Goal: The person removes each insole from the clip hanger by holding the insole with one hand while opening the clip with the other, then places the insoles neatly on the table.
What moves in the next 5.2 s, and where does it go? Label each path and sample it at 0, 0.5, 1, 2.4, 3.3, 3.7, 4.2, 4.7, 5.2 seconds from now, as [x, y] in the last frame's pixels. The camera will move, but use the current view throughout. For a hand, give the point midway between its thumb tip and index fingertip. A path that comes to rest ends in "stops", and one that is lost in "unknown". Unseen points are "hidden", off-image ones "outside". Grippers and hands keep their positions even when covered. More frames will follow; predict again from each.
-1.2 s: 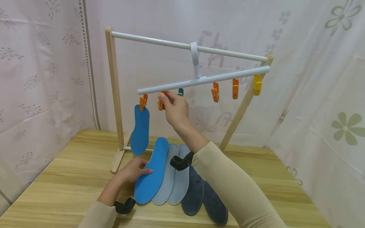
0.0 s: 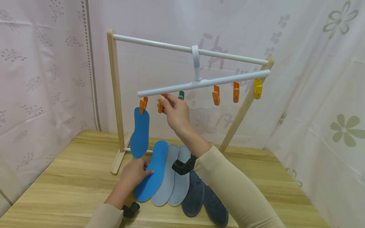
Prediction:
blue insole: [140, 133] [140, 133] [140, 133] [146, 144] [145, 142] [146, 142] [146, 143] stops
left hand: [156, 170] [154, 169] [144, 152] [155, 149] [152, 148] stops

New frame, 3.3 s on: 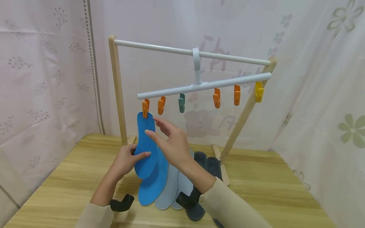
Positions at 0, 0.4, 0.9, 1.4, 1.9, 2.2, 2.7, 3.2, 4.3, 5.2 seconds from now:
blue insole: [146, 146] [146, 146] [146, 146] [146, 147] [144, 147] [143, 147] [138, 150] [134, 153] [137, 162] [141, 167]
white hanger with colored clips: [201, 86] [201, 86] [201, 86] [201, 85] [201, 86] [201, 86] [201, 85] [199, 85] [189, 84] [189, 84]
left hand: [155, 150] [154, 152] [155, 151] [155, 152] [154, 153] [152, 154] [147, 155] [143, 158] [144, 166] [146, 171]
right hand: [157, 125] [152, 111] [151, 103] [149, 104] [149, 103] [150, 103] [148, 103] [147, 101] [145, 106] [163, 121]

